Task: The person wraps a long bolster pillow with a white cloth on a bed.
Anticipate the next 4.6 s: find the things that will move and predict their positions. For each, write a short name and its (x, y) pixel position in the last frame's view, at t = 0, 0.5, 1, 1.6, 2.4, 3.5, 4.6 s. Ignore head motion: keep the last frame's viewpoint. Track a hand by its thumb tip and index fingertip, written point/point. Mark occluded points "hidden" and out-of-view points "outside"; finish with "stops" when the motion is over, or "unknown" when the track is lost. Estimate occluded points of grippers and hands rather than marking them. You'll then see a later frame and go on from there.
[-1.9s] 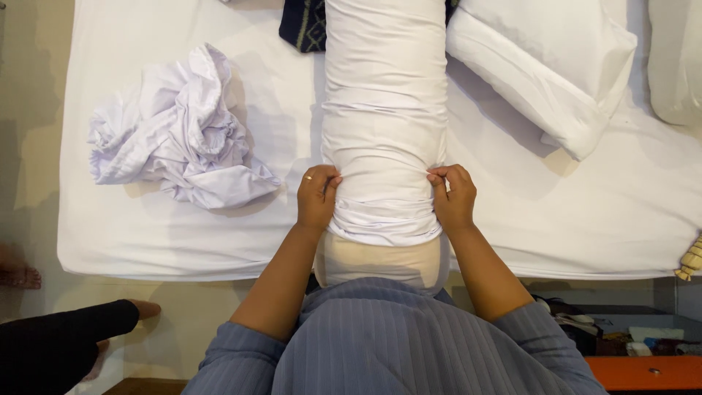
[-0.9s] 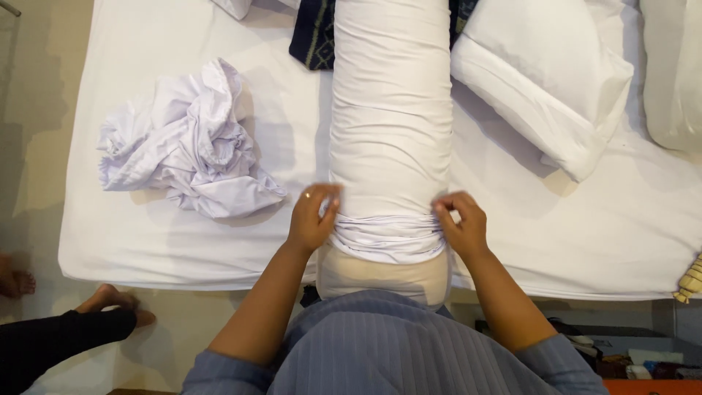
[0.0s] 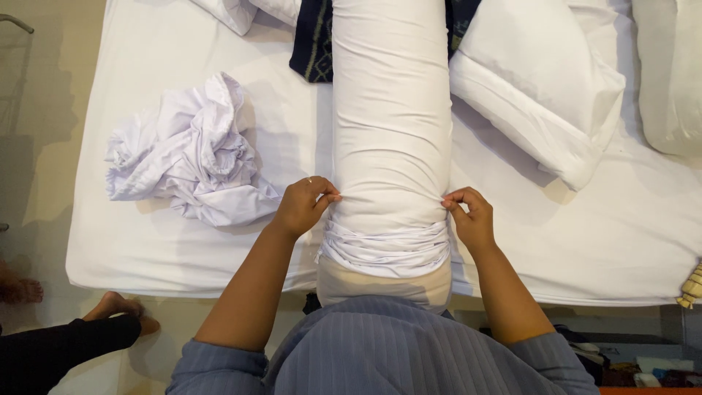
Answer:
beige bolster pillow: (384, 285) (376, 281) (373, 280) (362, 275) (409, 268) (395, 264) (383, 296)
white bolster cover: (391, 137) (387, 134) (386, 129) (385, 128) (395, 143) (405, 148) (399, 157)
left hand: (339, 197)/(332, 194) (339, 186)/(335, 187) (330, 187)/(327, 187) (325, 192)/(325, 190) (452, 203)/(466, 196) (431, 199)/(446, 192) (362, 223)/(345, 196)
right hand: (444, 202)/(448, 200) (407, 189)/(408, 175) (370, 188)/(370, 189) (345, 190)/(342, 190) (450, 222)/(450, 213) (435, 260)/(436, 250) (432, 249)/(455, 211)

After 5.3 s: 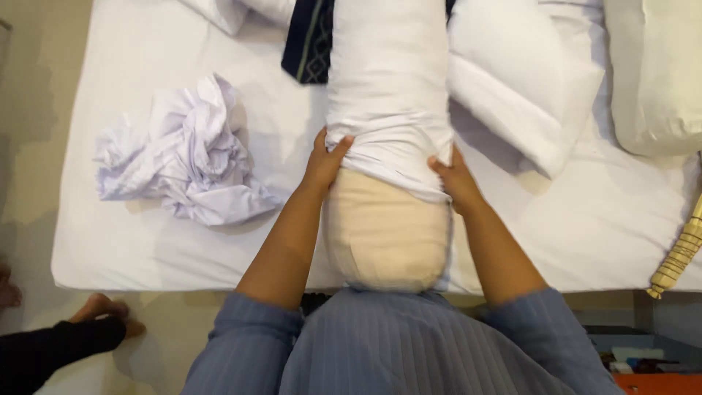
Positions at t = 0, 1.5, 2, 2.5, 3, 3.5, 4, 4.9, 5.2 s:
beige bolster pillow: (386, 235) (392, 251) (389, 246) (401, 257) (400, 264) (401, 269) (403, 263) (401, 270) (404, 262)
white bolster cover: (389, 97) (387, 115) (386, 126) (387, 132) (393, 135) (394, 138) (395, 133) (394, 129) (397, 123)
left hand: (355, 144)/(329, 133) (345, 234)/(343, 228) (349, 224)/(342, 219) (370, 223)/(370, 217) (365, 204)/(368, 190) (364, 223)/(359, 221) (370, 229)/(368, 229) (385, 241)/(384, 243) (391, 228)/(390, 227)
right hand: (429, 163)/(443, 145) (359, 151)/(351, 137) (383, 169)/(381, 164) (433, 220)/(433, 215) (418, 199)/(424, 191) (428, 220)/(431, 219) (429, 222)/(429, 221) (434, 231)/(436, 228) (436, 201)/(435, 196)

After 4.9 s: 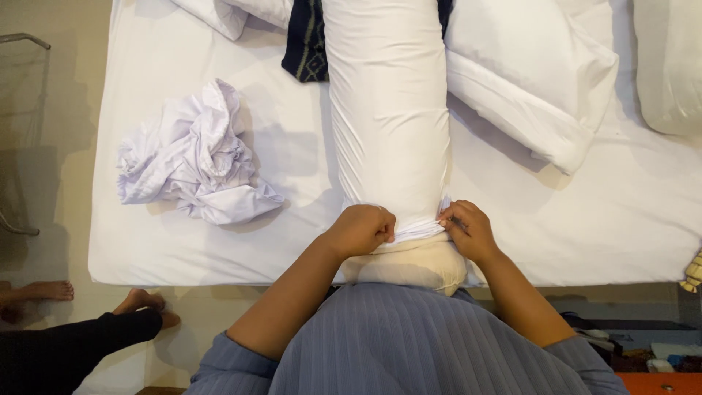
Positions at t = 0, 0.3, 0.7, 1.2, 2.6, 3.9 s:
beige bolster pillow: (406, 266) (409, 258) (413, 256) (419, 252) (352, 280) (344, 269)
white bolster cover: (389, 121) (392, 114) (385, 113) (388, 115) (304, 156) (296, 142)
left hand: (386, 238)/(386, 240) (392, 225)/(390, 223) (426, 203)/(429, 179) (416, 203)/(421, 196) (343, 290)/(316, 247) (314, 273)/(312, 256)
right hand: (440, 222)/(442, 220) (440, 192)/(439, 186) (441, 165)/(437, 162) (440, 191)/(436, 188) (360, 318)/(353, 299) (372, 269)/(366, 255)

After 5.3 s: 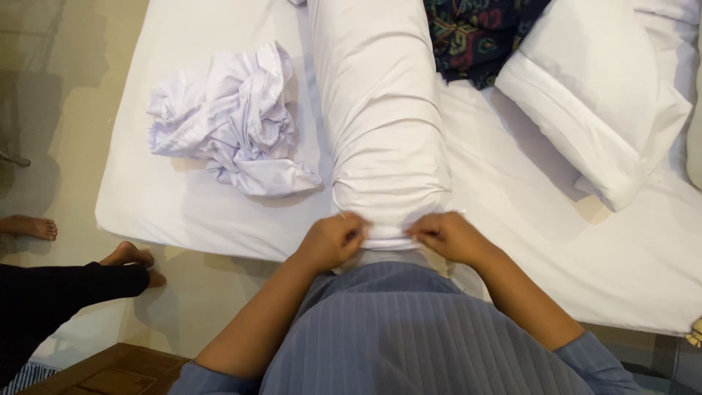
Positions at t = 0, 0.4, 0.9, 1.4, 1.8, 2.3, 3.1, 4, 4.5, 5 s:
beige bolster pillow: (391, 257) (389, 257) (389, 255) (390, 254) (391, 258) (403, 244) (405, 243) (397, 266) (369, 264) (431, 252)
white bolster cover: (380, 121) (379, 116) (377, 116) (371, 107) (370, 111) (390, 125) (394, 142) (388, 156) (379, 152) (417, 141)
left hand: (364, 236)/(363, 231) (361, 200)/(359, 197) (359, 250)/(358, 250) (364, 188)/(364, 178) (359, 209)/(359, 208) (365, 206)/(367, 198) (360, 214)/(362, 203) (342, 261)/(339, 258) (322, 232)/(324, 220) (397, 223)/(401, 204)
right hand: (413, 247)/(404, 242) (411, 197)/(413, 193) (417, 245)/(420, 244) (412, 176)/(413, 163) (424, 187)/(424, 185) (436, 200)/(436, 197) (445, 207)/(440, 199) (453, 264)/(450, 260) (403, 259)/(394, 254) (412, 280)/(414, 255)

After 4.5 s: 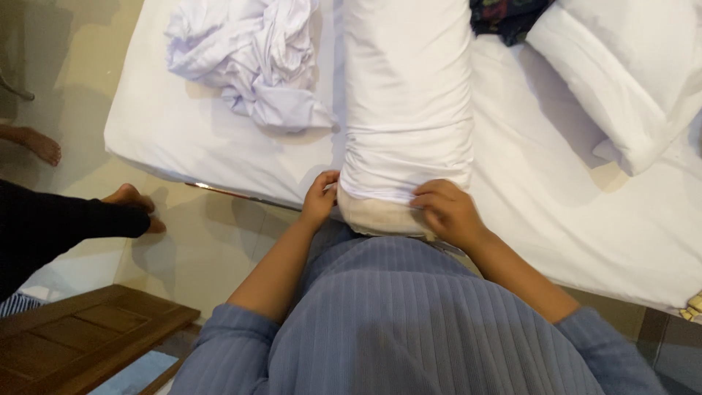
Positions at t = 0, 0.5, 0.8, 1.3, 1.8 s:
beige bolster pillow: (384, 217) (454, 202) (469, 195) (478, 197) (474, 216)
white bolster cover: (408, 101) (455, 83) (466, 79) (475, 85) (466, 103)
left hand: (337, 185)/(339, 173) (419, 174)/(426, 154) (436, 148)/(446, 134) (437, 148)/(449, 131) (413, 206)/(426, 201)
right hand: (423, 209)/(415, 201) (432, 227)/(438, 200) (467, 213)/(468, 187) (455, 222)/(483, 183) (453, 230)/(477, 204)

